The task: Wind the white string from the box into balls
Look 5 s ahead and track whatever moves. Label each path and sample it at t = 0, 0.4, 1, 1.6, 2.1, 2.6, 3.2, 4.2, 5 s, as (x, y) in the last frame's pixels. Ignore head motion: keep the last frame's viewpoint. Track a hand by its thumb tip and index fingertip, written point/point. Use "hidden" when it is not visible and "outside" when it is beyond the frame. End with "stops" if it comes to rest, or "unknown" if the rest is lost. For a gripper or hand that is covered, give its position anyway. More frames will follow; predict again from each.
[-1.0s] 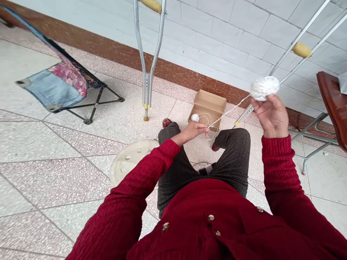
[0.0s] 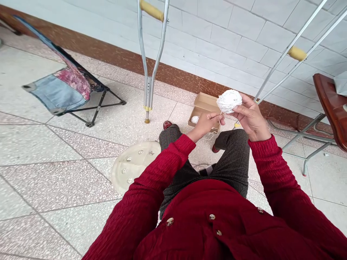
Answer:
large white ball of string: (229, 101) (229, 106) (224, 125) (232, 111) (241, 102) (213, 136) (231, 108) (240, 114) (223, 120)
loose white string: (221, 116) (223, 126) (211, 127) (217, 123) (218, 122) (211, 125) (219, 125) (217, 118) (221, 125)
left hand: (225, 116)/(225, 122) (223, 135)/(217, 143) (215, 122)/(212, 128) (215, 131)/(212, 138) (212, 134)/(208, 142) (211, 127)/(206, 134) (215, 135)/(210, 142) (210, 127)/(210, 129) (221, 126)/(222, 117)
right hand: (233, 107)/(233, 93) (227, 113)/(231, 102) (228, 131)/(222, 114) (235, 116)/(232, 105) (240, 108)/(241, 95) (216, 137)/(214, 125) (228, 114)/(232, 103) (244, 118)/(236, 103) (227, 124)/(226, 111)

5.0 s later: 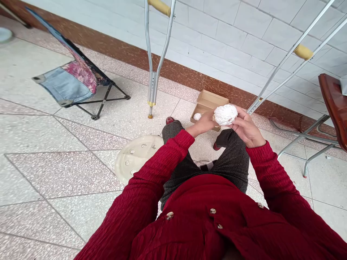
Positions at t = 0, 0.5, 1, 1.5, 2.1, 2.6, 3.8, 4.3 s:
large white ball of string: (225, 115) (245, 102) (230, 121) (228, 111) (244, 96) (216, 133) (228, 123) (227, 119)
loose white string: (222, 121) (225, 126) (223, 123) (221, 121) (227, 114) hidden (217, 122) (222, 126)
left hand: (223, 122)/(224, 113) (217, 138)/(211, 146) (217, 120)/(216, 124) (220, 122)/(216, 129) (222, 121)/(217, 130) unknown
right hand: (229, 119)/(228, 106) (242, 107)/(250, 99) (235, 126)/(230, 113) (226, 117)/(231, 108) (244, 101)/(245, 93) (219, 137)/(218, 126) (232, 129)/(228, 115) (225, 123)/(228, 114)

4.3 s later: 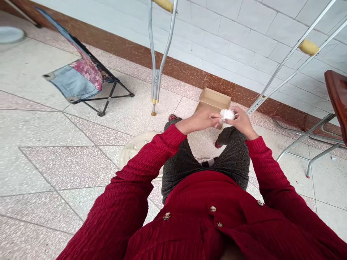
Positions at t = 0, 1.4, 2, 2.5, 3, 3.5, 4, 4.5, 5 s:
large white ball of string: (227, 115) (226, 120) (225, 114) (224, 119) (223, 111) (222, 130) (235, 106) (218, 132) (230, 110)
loose white string: (222, 121) hidden (218, 122) (218, 124) (218, 125) (220, 122) (221, 119) (215, 122) (218, 121)
left hand: (221, 122)/(217, 128) (218, 113)/(216, 120) (216, 125)/(211, 132) (215, 119)/(214, 125) (217, 131)/(215, 138) (219, 120)/(215, 125) (220, 127)/(218, 133) (215, 122)/(212, 127) (216, 127)/(212, 134)
right hand: (226, 119)/(229, 110) (230, 127)/(225, 113) (222, 120)/(228, 112) (228, 126)/(222, 110) (220, 118)/(224, 106) (226, 137)/(220, 124) (233, 113)/(236, 100) (221, 137)/(218, 126) (231, 113)/(231, 106)

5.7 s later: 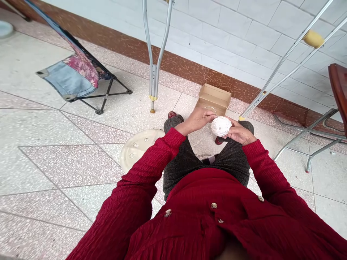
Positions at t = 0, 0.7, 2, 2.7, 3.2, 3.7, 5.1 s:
large white ball of string: (221, 126) (224, 109) (215, 124) (219, 124) (219, 121) (219, 128) (217, 127)
loose white string: (214, 118) (219, 124) hidden (210, 114) (213, 131) hidden hidden
left hand: (217, 117)/(212, 124) (218, 128)/(217, 133) (213, 121)/(212, 125) (208, 114)/(206, 122) (212, 132)/(211, 137) (212, 120)/(211, 128) (214, 118)/(214, 121)
right hand: (226, 132)/(219, 120) (221, 116)/(228, 104) (214, 130)/(212, 118) (223, 129)/(217, 118) (217, 125)/(221, 117) (223, 133)/(216, 120) (218, 130)/(215, 119)

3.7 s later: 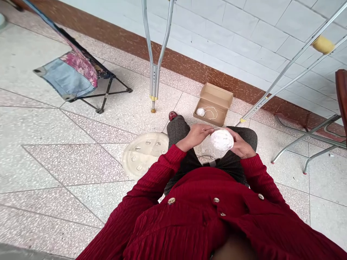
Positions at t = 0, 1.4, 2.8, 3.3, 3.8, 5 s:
large white ball of string: (222, 140) (220, 138) (229, 127) (217, 147) (231, 112) (219, 134)
loose white string: hidden hidden (217, 138) (213, 133) (222, 130) (213, 129)
left hand: (214, 130)/(213, 137) (217, 128)/(216, 130) (217, 140)/(216, 146) (211, 131)/(210, 135) (219, 139)/(217, 146) (215, 131)/(213, 136)
right hand: (226, 147)/(219, 131) (221, 142)/(218, 129) (232, 133)/(233, 120) (222, 150)/(216, 136) (228, 122)/(234, 107) (220, 138)/(217, 127)

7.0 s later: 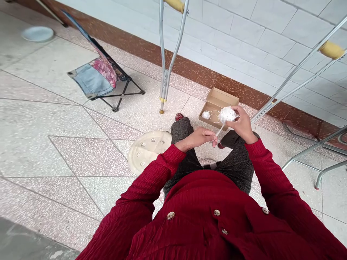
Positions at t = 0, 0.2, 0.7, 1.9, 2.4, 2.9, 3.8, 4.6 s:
large white ball of string: (227, 116) (225, 123) (223, 143) (226, 123) (223, 119) (213, 111) stops
loose white string: (220, 131) (218, 135) (214, 137) (213, 142) (216, 138) (220, 137) (222, 142) (219, 144)
left hand: (219, 139)/(215, 147) (216, 137)/(212, 145) (215, 138)/(209, 145) (208, 156)/(203, 166) (213, 148)/(211, 155) (219, 147)/(215, 153) (211, 143)/(213, 144) (217, 138)/(216, 142)
right hand: (226, 122)/(229, 109) (226, 130)/(224, 119) (230, 146)/(220, 136) (232, 121)/(228, 123) (232, 116)/(226, 120) (222, 130)/(224, 131) (220, 143)/(219, 147) (222, 149)/(216, 151)

